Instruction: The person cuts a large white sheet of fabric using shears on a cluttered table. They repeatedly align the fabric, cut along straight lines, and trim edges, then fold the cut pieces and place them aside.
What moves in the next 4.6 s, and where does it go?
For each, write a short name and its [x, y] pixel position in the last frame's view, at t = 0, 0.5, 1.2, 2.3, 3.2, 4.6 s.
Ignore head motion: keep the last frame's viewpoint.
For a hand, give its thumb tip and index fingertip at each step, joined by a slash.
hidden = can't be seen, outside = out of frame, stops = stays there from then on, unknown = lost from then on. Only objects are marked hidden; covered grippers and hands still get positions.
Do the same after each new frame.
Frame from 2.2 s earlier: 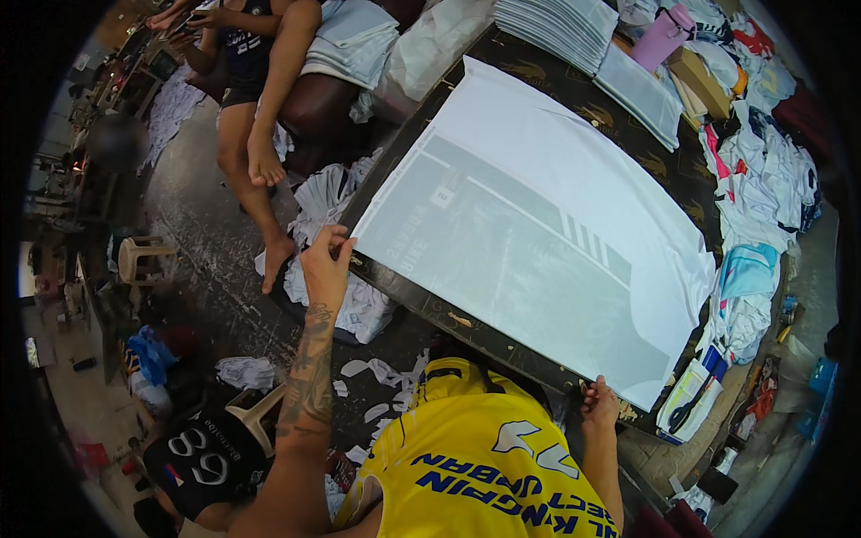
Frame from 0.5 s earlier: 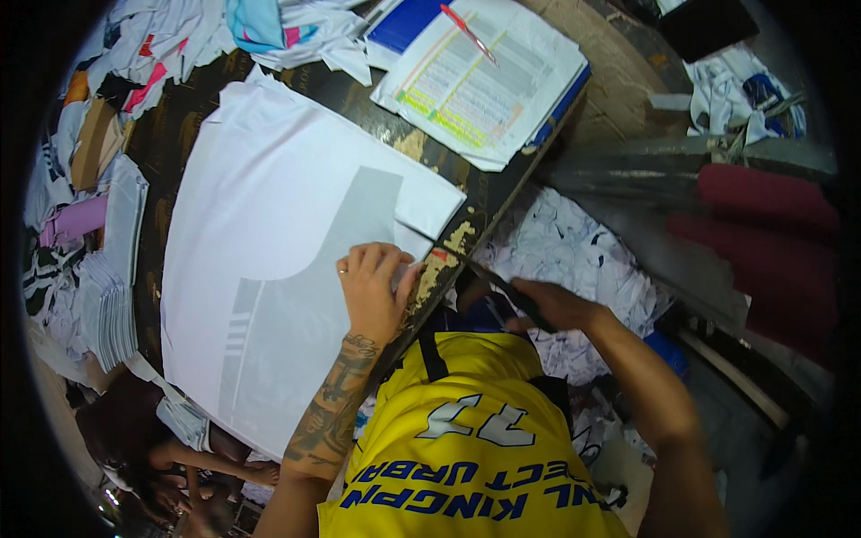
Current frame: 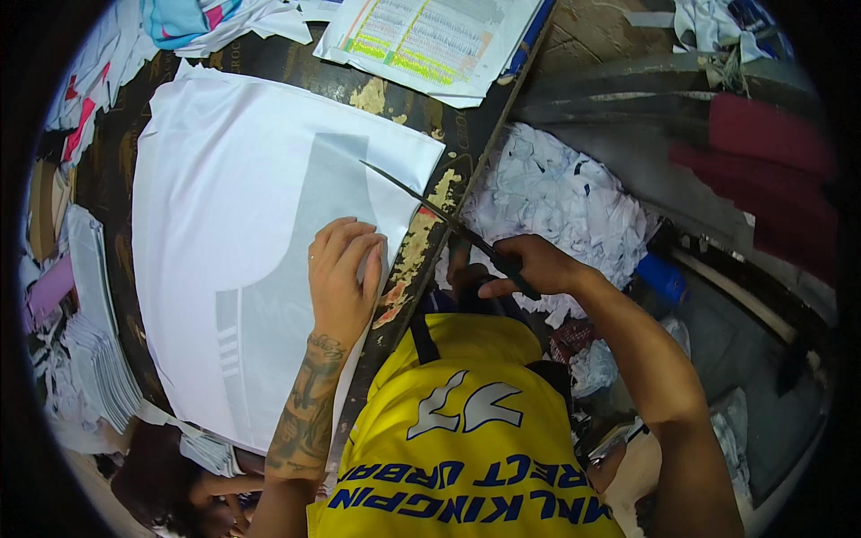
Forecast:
large shears with green handles: [460, 229] [426, 250] [420, 226] [427, 122] [338, 78] [327, 138]
white fabric with grey printed jersey panel: [276, 256] [268, 258] [259, 263] [265, 274] [297, 281] [309, 275]
left hand: [376, 249]/[379, 240] [368, 251]/[377, 239] [369, 250]/[389, 227] [396, 205]/[376, 173] [436, 160]/[391, 147] [434, 157]/[392, 144]
right hand: [480, 295]/[507, 277] [416, 326]/[447, 325] [437, 289]/[468, 308] [525, 153]/[559, 132] [412, 32]/[407, 3] [407, 84]/[377, 36]

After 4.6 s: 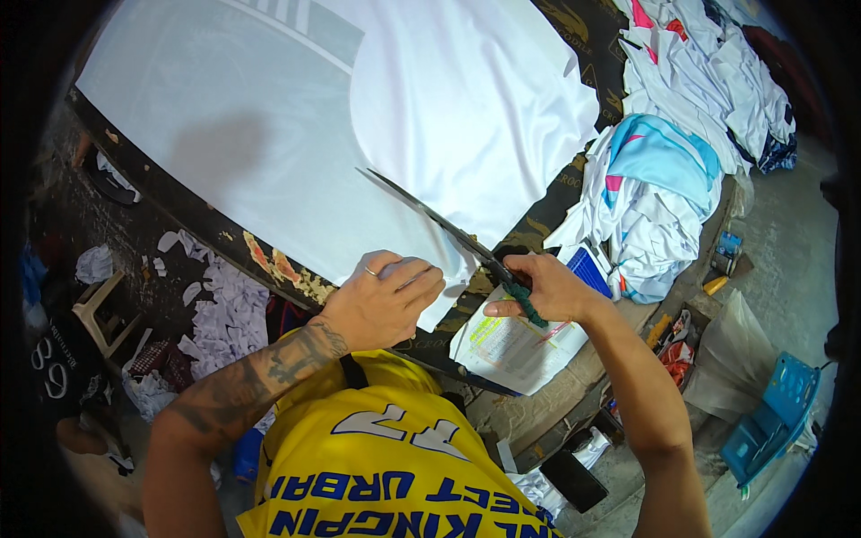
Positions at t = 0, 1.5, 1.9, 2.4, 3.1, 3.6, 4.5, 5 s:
large shears with green handles: [471, 247] [331, 184] [385, 189] [433, 92] [385, 45] [331, 7] outside outside
white fabric with grey printed jersey panel: [316, 141] [276, 113] [287, 99] [287, 107] [283, 101] [276, 105] [290, 99] [274, 93]
left hand: [413, 315]/[434, 284] [251, 290]/[270, 285] [282, 181]/[314, 154] [305, 141]/[332, 99] [320, 158]/[344, 108] [329, 151]/[350, 113] [335, 148]/[362, 120] [319, 128]/[344, 99]
right hand: [487, 316]/[526, 295] [268, 232]/[306, 276] [354, 247]/[383, 290] [458, 147]/[494, 146] [384, 94]/[448, 91] [328, 41]/[397, 38] outside outside

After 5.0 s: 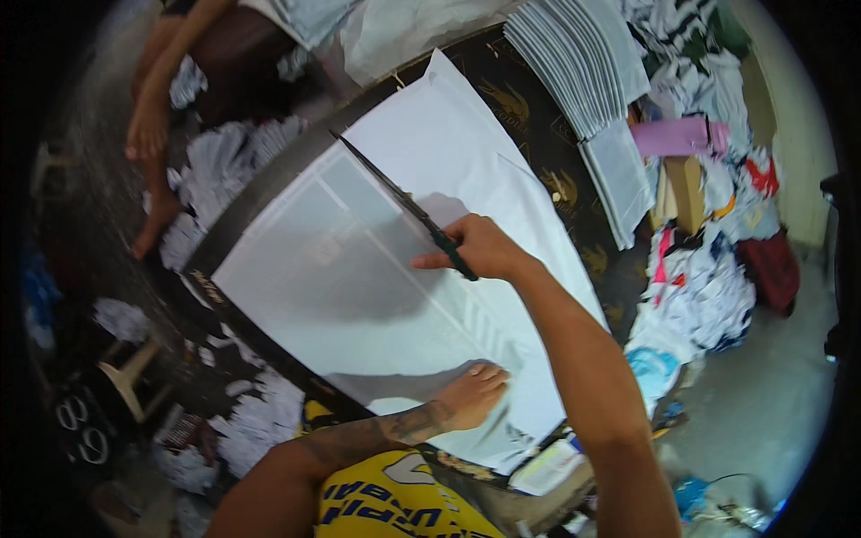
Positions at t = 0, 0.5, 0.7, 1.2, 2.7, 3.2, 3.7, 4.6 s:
large shears with green handles: [417, 213] [456, 500] [425, 503] [434, 476] [425, 449] [430, 446] [448, 441] [537, 495]
white fabric with grey printed jersey panel: [383, 282] [380, 290] [380, 290] [393, 328] [366, 281] [366, 289] [364, 293] [383, 317]
large white fabric offcut: hidden [560, 354] [575, 464] outside hidden hidden hidden hidden
left hand: [488, 403]/[501, 388] [542, 336]/[553, 294] [538, 510]/[550, 500] [509, 428]/[521, 422] [459, 422]/[479, 415] [458, 422]/[477, 411] [453, 421]/[473, 411] [473, 470]/[481, 463]
right hand: [421, 269]/[466, 270] [450, 489]/[447, 504] [402, 505]/[400, 518] [411, 481]/[389, 492] [407, 454]/[387, 454] [420, 447]/[394, 447] [444, 441]/[411, 446] [515, 497]/[503, 506]

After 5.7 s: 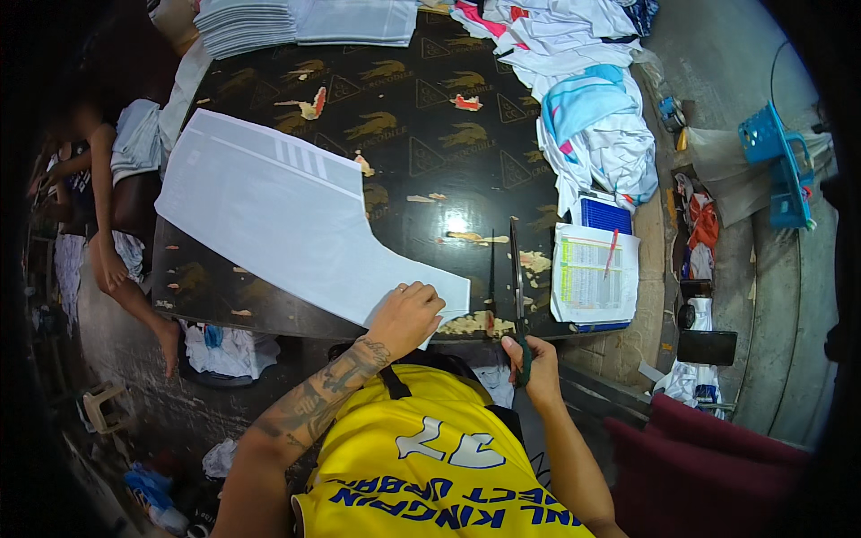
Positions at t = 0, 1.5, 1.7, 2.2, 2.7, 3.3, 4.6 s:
large shears with green handles: [518, 307] [505, 380] [482, 379] [460, 361] [454, 357] [445, 344] [497, 298]
white fabric with grey printed jersey panel: [296, 229] [318, 247] [318, 248] [322, 257] [324, 251] [317, 246] [307, 243]
left hand: [434, 319]/[435, 307] [403, 347]/[403, 333] [404, 344]/[405, 331] [399, 344]/[405, 331] [398, 343]/[403, 332] [398, 345]/[405, 334] [445, 341]/[444, 303]
right hand: [503, 339]/[514, 362] [524, 429]/[532, 412] [500, 424]/[509, 407] [465, 414]/[486, 402] [459, 407]/[484, 407] [448, 393]/[475, 396] [518, 332]/[528, 323]

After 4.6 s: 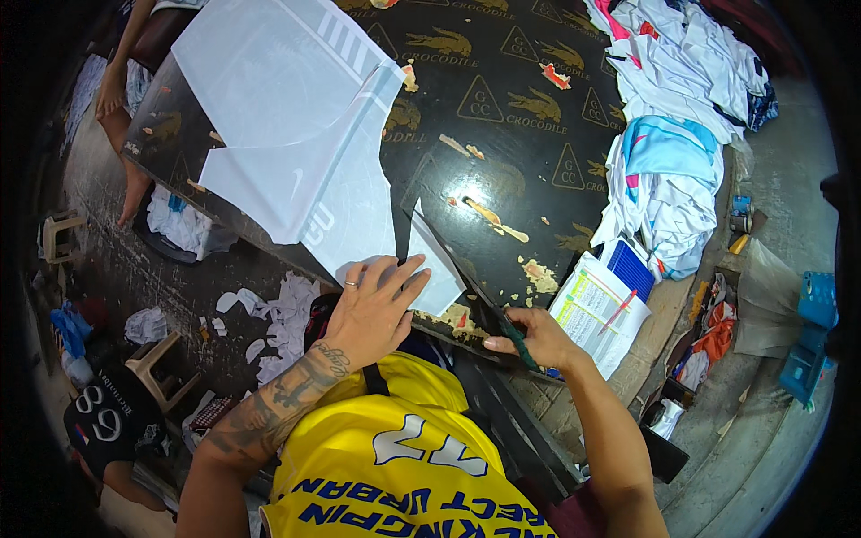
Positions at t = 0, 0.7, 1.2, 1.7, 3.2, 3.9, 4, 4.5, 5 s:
large shears with green handles: [482, 296] [480, 307] [400, 278] [391, 250] [360, 193] [387, 184] [422, 209] [596, 322] [600, 322]
white fabric with grey printed jersey panel: [303, 134] [299, 112] [289, 100] [290, 100] [285, 99] [285, 98] [287, 96] [299, 105] [299, 105]
left hand: [404, 316]/[424, 274] [297, 185]/[289, 159] [346, 204]/[350, 189] [354, 212]/[365, 200] [310, 186]/[334, 190] [309, 194]/[334, 193] [322, 184]/[347, 180] [462, 223]/[464, 165] [473, 201]/[451, 147]
right hand: [486, 345]/[500, 338] [473, 360]/[487, 359] [382, 338]/[410, 348] [358, 303]/[388, 318] [306, 224]/[326, 261] [346, 210]/[361, 252] [373, 250]/[390, 287] [564, 351]/[576, 357] [590, 344]/[606, 340]

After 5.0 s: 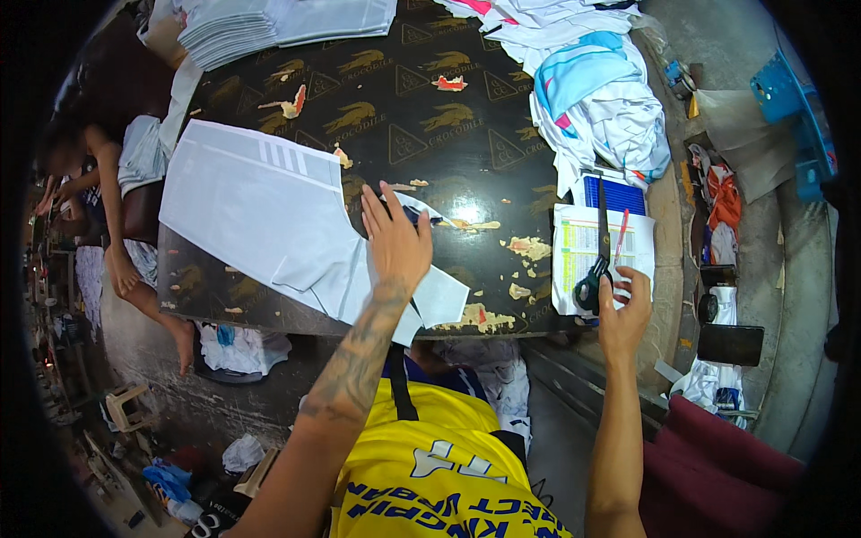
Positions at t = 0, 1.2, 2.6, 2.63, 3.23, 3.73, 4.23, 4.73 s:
white fabric with grey printed jersey panel: [280, 222] [257, 210] [272, 218] [269, 218] [232, 217] [262, 221] [279, 225] [278, 223]
small white neckline cutout: [441, 297] [467, 306] [240, 244] [240, 244] hidden hidden hidden hidden
left hand: [440, 220]/[401, 190] [397, 299]/[385, 258] [388, 327]/[379, 314] [387, 328]/[378, 319] [210, 258]/[195, 252] [235, 296]/[221, 291] [234, 177]/[228, 172] [213, 256]/[203, 253]
right hand: [604, 280]/[617, 268] [448, 270]/[454, 267] [452, 274]/[455, 263] [451, 264]/[452, 253] [226, 151]/[240, 140] [367, 241]/[380, 251] [376, 240]/[386, 256] [367, 238]/[382, 251]

